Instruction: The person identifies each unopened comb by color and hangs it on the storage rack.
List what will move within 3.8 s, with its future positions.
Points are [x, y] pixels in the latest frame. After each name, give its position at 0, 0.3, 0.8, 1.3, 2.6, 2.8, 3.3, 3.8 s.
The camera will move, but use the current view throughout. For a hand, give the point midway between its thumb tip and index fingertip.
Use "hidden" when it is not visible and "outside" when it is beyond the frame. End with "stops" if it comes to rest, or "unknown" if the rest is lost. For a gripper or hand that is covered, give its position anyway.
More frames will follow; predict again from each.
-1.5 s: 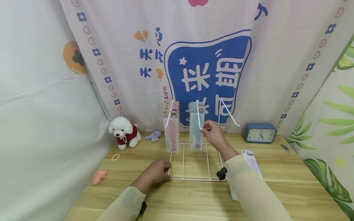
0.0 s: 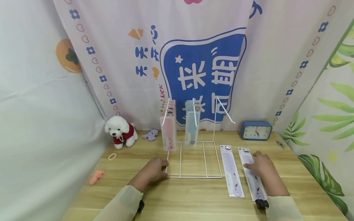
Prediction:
packaged purple comb: [251, 173] [252, 173] [254, 173] [256, 170] [237, 147] [231, 147] [231, 148] [226, 141]
right hand: [245, 160] [250, 166] [253, 167] [255, 163] [240, 147] [232, 146] [232, 147] [226, 139]

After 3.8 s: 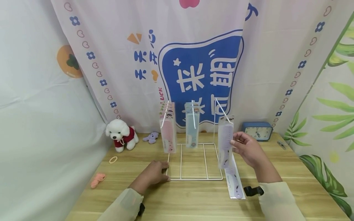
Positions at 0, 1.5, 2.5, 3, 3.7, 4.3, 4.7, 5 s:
packaged purple comb: [225, 142] [214, 119] stops
packaged purple comb: [233, 175] [233, 175] [231, 171] [238, 171] [243, 147] [239, 148] [231, 148] [230, 148]
right hand: [226, 140] [216, 121] [229, 166] [239, 168] [244, 150] [237, 154] [231, 154] [231, 154]

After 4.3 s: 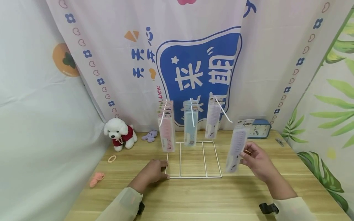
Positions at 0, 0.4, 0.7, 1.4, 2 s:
packaged purple comb: [238, 146] [230, 147] [229, 147] [219, 131] [217, 124]
right hand: [236, 152] [230, 152] [230, 152] [220, 132] [217, 129]

